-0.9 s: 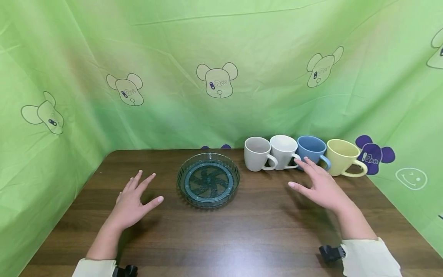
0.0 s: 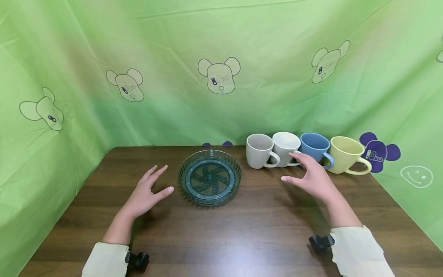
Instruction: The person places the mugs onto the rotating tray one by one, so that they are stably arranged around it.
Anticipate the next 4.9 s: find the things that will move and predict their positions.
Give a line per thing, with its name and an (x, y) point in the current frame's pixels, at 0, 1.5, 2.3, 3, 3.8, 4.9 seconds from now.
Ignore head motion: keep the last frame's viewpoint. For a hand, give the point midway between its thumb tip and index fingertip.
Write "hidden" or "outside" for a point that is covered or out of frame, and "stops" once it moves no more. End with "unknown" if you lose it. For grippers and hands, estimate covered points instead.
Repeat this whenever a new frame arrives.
light gray mug: (260, 151) (260, 151) (260, 151) (256, 151) (249, 149) (246, 143)
left hand: (181, 177) (193, 174) stops
right hand: (297, 166) (288, 160) (287, 160) (283, 159) (276, 158) (273, 152)

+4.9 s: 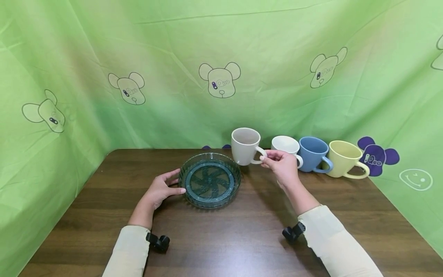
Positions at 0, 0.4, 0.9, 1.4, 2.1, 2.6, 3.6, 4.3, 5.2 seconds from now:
light gray mug: (246, 146) (241, 144) (235, 142) (230, 144) (221, 146) (216, 150) (214, 153) (213, 154) (209, 154)
right hand: (273, 155) (268, 152) (263, 150) (259, 151) (250, 152) (244, 156) (243, 159) (243, 159) (241, 152)

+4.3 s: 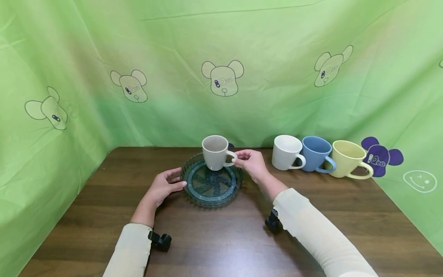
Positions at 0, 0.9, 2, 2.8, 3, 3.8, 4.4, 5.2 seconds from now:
light gray mug: (215, 152) (211, 153) (210, 153) (207, 153) (207, 153) (204, 154) stops
right hand: (245, 158) (243, 151) (252, 144) (254, 151) (256, 152) (266, 159) (278, 164) (303, 162)

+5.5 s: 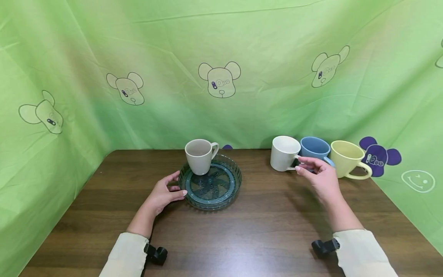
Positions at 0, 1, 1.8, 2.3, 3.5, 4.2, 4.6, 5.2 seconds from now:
white mug: (285, 153) (285, 153) (285, 154) (285, 153) (278, 151) (269, 153) (264, 153) (259, 151)
right hand: (308, 163) (312, 165) (309, 161) (309, 161) (304, 160) (296, 160) (292, 160) (287, 157)

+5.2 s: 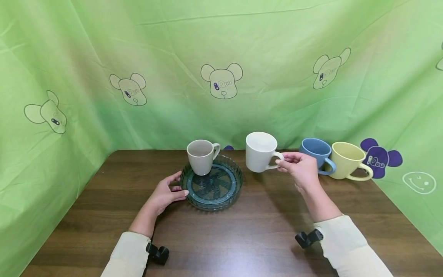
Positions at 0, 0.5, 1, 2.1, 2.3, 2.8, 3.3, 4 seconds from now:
white mug: (261, 152) (255, 152) (246, 153) (228, 161) (227, 163) (227, 161) stops
right hand: (289, 158) (284, 158) (276, 159) (256, 169) (254, 170) (254, 168) (255, 165) (255, 163)

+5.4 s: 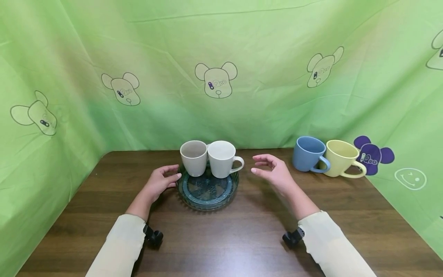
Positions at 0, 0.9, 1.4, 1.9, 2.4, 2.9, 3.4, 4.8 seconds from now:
light gray mug: (195, 158) (192, 159) (191, 160) (190, 161) (189, 162) (188, 163) stops
white mug: (221, 159) (219, 158) (218, 157) (217, 156) (215, 156) (213, 156) stops
left hand: (191, 171) (190, 176) (190, 179) (190, 181) (191, 183) (191, 185) (187, 175) (190, 181)
right hand: (265, 164) (279, 166) (289, 166) (300, 166) (307, 167) (316, 168) (329, 166) (335, 164)

